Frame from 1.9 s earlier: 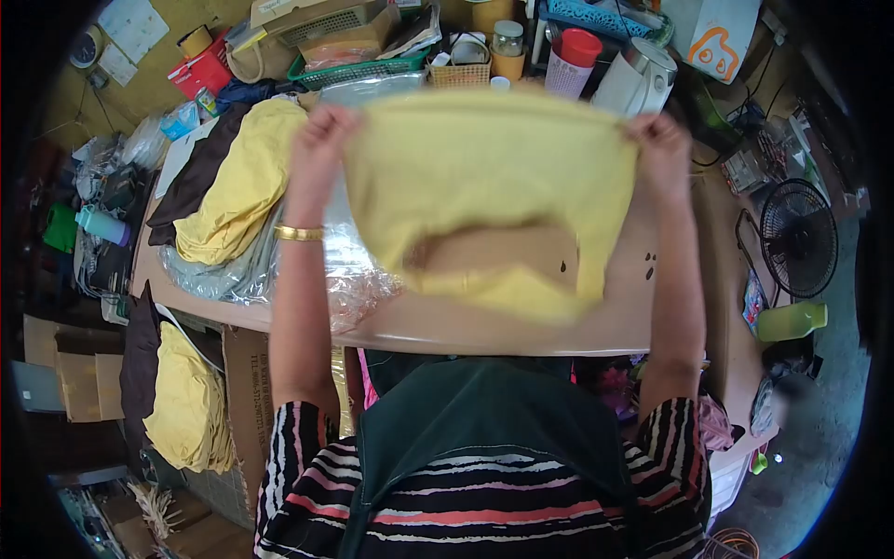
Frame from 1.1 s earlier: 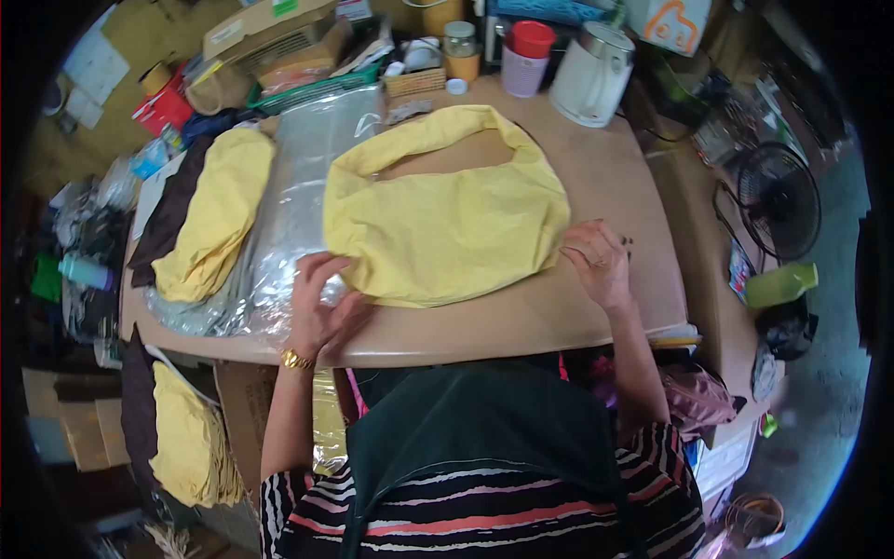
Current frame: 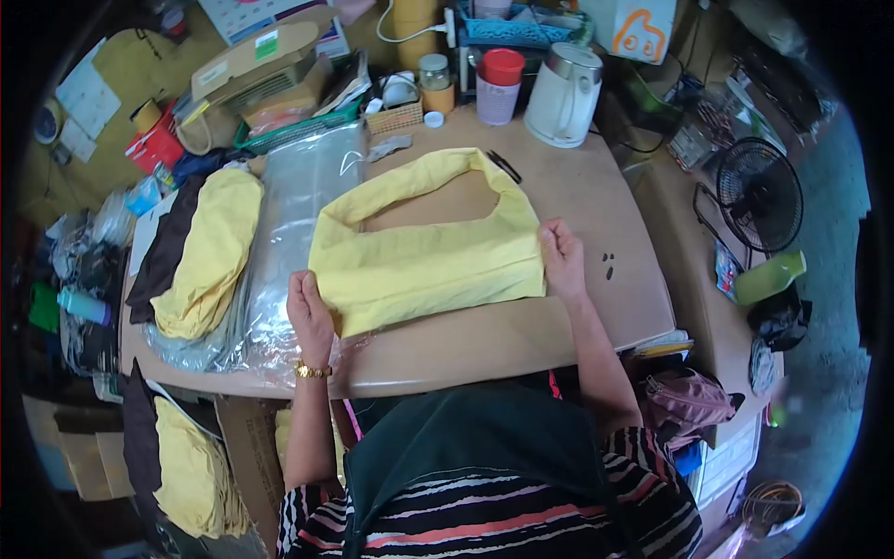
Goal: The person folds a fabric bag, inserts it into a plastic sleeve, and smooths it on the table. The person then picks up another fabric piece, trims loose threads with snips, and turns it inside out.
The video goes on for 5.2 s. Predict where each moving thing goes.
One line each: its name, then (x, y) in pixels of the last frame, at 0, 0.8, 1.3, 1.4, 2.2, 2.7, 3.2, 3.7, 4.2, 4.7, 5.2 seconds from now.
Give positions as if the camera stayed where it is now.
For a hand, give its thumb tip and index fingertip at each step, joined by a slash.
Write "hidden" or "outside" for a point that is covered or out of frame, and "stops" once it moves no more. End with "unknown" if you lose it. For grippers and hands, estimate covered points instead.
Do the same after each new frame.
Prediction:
yellow fabric shoulder bag: (430, 266) (436, 272) (433, 276) (434, 274) (444, 282) (433, 283) (455, 273) (450, 264) (438, 274) (428, 297) (439, 282)
left hand: (313, 278)/(319, 282) (400, 282)/(396, 263) (518, 291)/(502, 284) (519, 297)/(505, 288) (519, 266)/(518, 267) (514, 283)/(503, 277) (359, 283)/(350, 290) (380, 328)/(395, 334) (387, 368)/(389, 381) (345, 301)/(343, 314) (386, 299)/(365, 273)
right hand: (546, 231)/(544, 234) (532, 258)/(535, 252) (535, 290)/(544, 287) (534, 286)/(543, 284) (544, 256)/(540, 269) (532, 267)/(536, 270) (553, 229)/(554, 228) (361, 267)/(374, 246) (354, 274)/(374, 272) (516, 261)/(532, 253) (554, 294)/(564, 299)

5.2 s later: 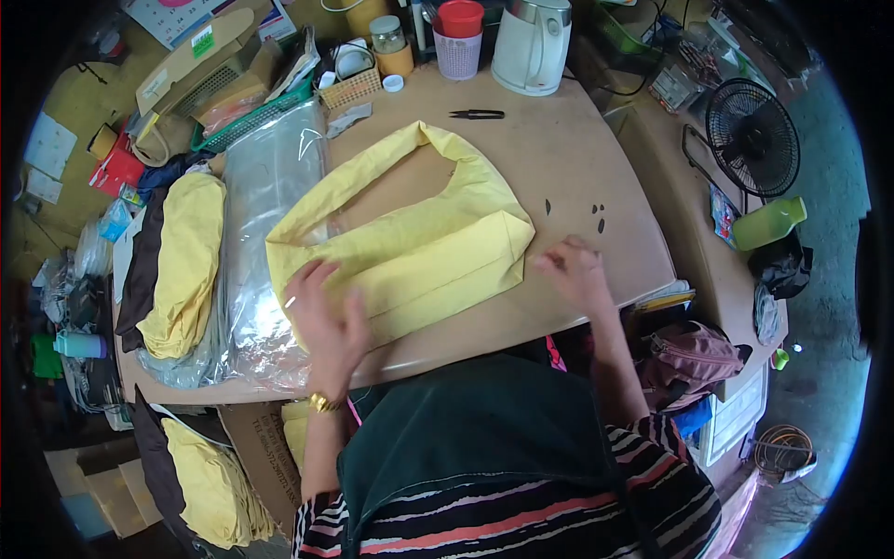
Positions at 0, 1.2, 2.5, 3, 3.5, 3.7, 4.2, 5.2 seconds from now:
yellow fabric shoulder bag: (412, 260) (467, 257) (422, 243) (403, 279) (424, 259) (435, 251) (436, 243) (438, 280)
left hand: (356, 288)/(329, 262) (517, 212)/(499, 212) (354, 317)/(369, 308) (352, 342)/(330, 335) (351, 316)/(353, 317) (354, 315)/(357, 315) (352, 312)/(354, 311) (418, 325)/(384, 282)
right hand: (543, 256)/(554, 259) (532, 275)/(537, 275) (329, 269)/(350, 251) (363, 300)/(364, 257) (556, 249)/(557, 242) (555, 253)/(554, 254) (558, 232)/(551, 230) (497, 289)/(507, 243)

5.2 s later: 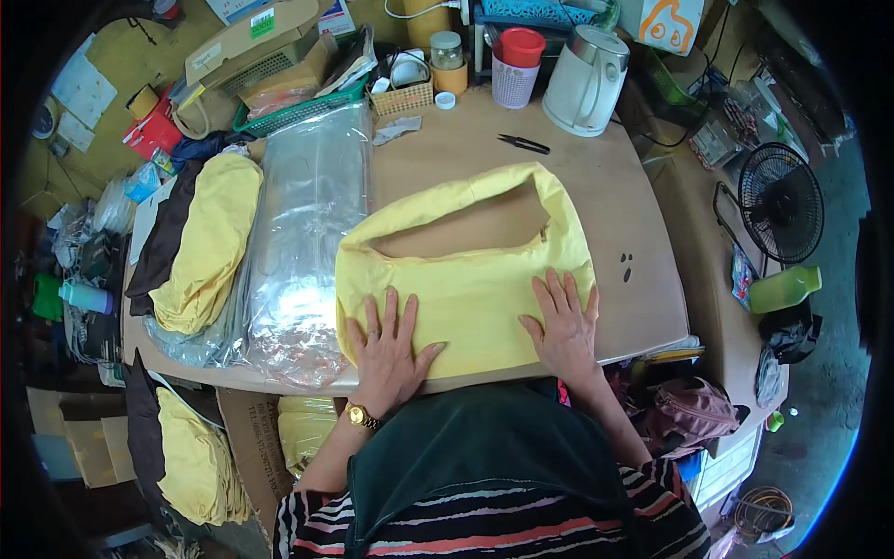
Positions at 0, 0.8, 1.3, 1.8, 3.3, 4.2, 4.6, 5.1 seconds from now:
yellow fabric shoulder bag: (468, 307) (470, 287) (506, 275) (532, 272) (473, 315) (402, 320) (435, 317) (468, 317)
left hand: (440, 347)/(413, 299) (411, 244)/(400, 225) (530, 287)/(525, 253) (568, 266)/(575, 224) (523, 270)/(534, 234) (369, 379)/(375, 365) (399, 341)/(394, 310) (387, 216)/(411, 225)
right hand: (521, 323)/(538, 280) (481, 279)/(492, 232) (530, 310)/(542, 263) (601, 301)/(607, 268) (526, 316)/(544, 265) (378, 331)/(360, 286) (384, 338)/(359, 295) (549, 196)/(515, 210)

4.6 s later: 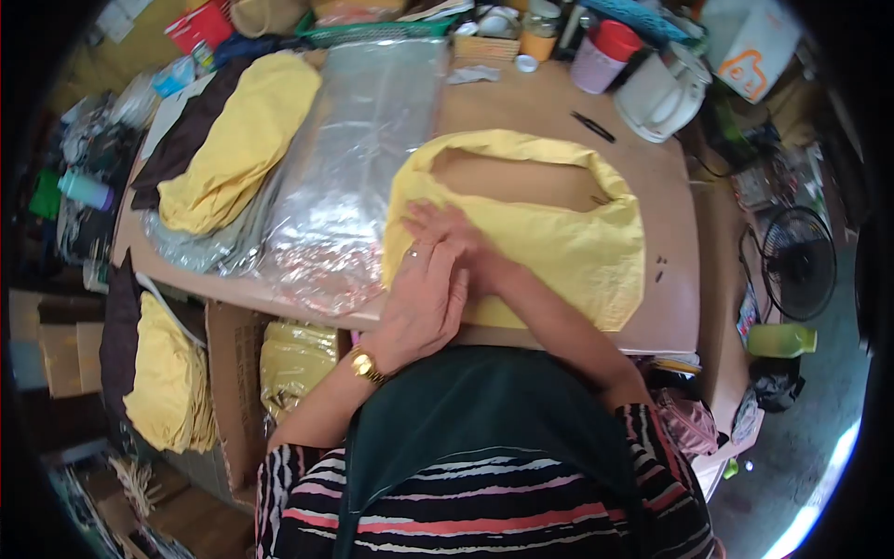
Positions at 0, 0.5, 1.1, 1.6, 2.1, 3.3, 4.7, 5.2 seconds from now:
yellow fabric shoulder bag: (517, 259) (516, 271) (508, 254) (512, 257) (516, 256) (529, 232) stops
left hand: (461, 277)/(467, 242) (467, 149)/(477, 168) (397, 163)/(424, 150) (531, 290)/(534, 245) (495, 263)/(488, 213) (348, 233)/(329, 187) (303, 217)/(294, 188) (293, 210)/(284, 189)
right hand: (424, 275)/(409, 223) (624, 179)/(581, 183) (657, 209)/(615, 187) (498, 297)/(501, 248) (560, 260)/(577, 218) (299, 331)/(291, 327) (318, 270)/(313, 244) (306, 245)/(305, 237)

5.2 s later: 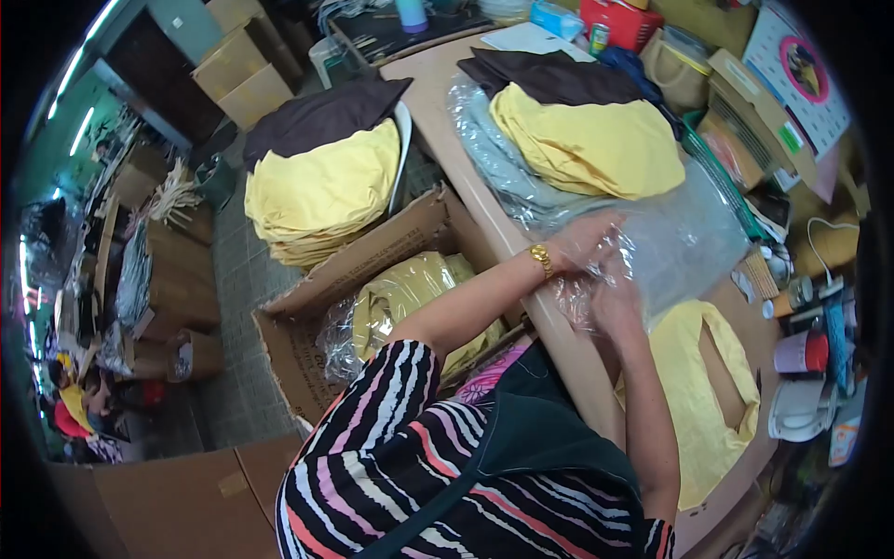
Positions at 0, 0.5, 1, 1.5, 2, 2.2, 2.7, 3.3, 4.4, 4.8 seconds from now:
clear plastic sleeve: hidden hidden (649, 242) (646, 256) (649, 272) (525, 242) (492, 284) (647, 426) (642, 413) (641, 415)
left hand: (610, 245)/(622, 227) (625, 230)/(638, 217) (601, 229)/(602, 218) (562, 267)/(572, 259) (525, 260)/(528, 269) (195, 182)/(196, 152) (609, 338)/(616, 326) (659, 393)/(654, 378) (684, 377)/(664, 389) (680, 387)/(663, 393)
right hand: (601, 279)/(600, 271) (617, 257)/(642, 226) (602, 252)/(644, 220) (598, 254)/(630, 222) (572, 262)/(610, 219) (583, 254)/(616, 214) (613, 325)/(590, 323) (734, 476)/(736, 473) (684, 406)/(682, 413) (680, 405)/(676, 414)

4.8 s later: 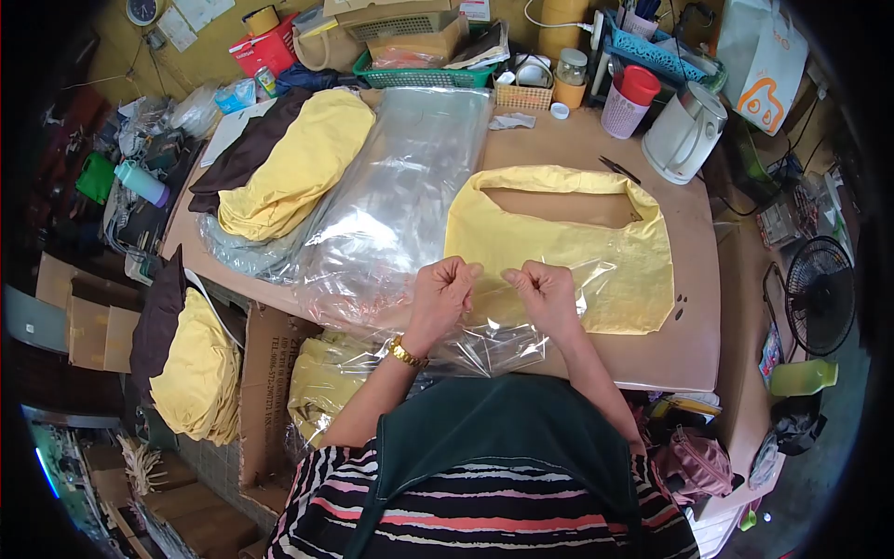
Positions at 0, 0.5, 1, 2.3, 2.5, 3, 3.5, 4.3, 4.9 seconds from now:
clear plastic sleeve: (475, 321) (482, 319) (484, 318) (492, 317) (491, 305) (478, 296) (467, 291) (507, 282) (500, 304)
left hand: (478, 269)/(471, 289) (477, 268)/(478, 271) (478, 268)/(482, 256) (419, 255)/(418, 259) (441, 261)/(439, 272) (397, 217)/(417, 216) (347, 185)/(382, 189) (380, 213)/(402, 230) (397, 242)/(397, 254)
right hand: (510, 276)/(519, 284) (503, 278)/(506, 286) (516, 267)/(514, 274) (596, 321)/(589, 316) (624, 279)/(621, 280) (599, 316)/(588, 308) (594, 323)/(586, 323) (649, 260)/(624, 257) (639, 279)/(620, 282)

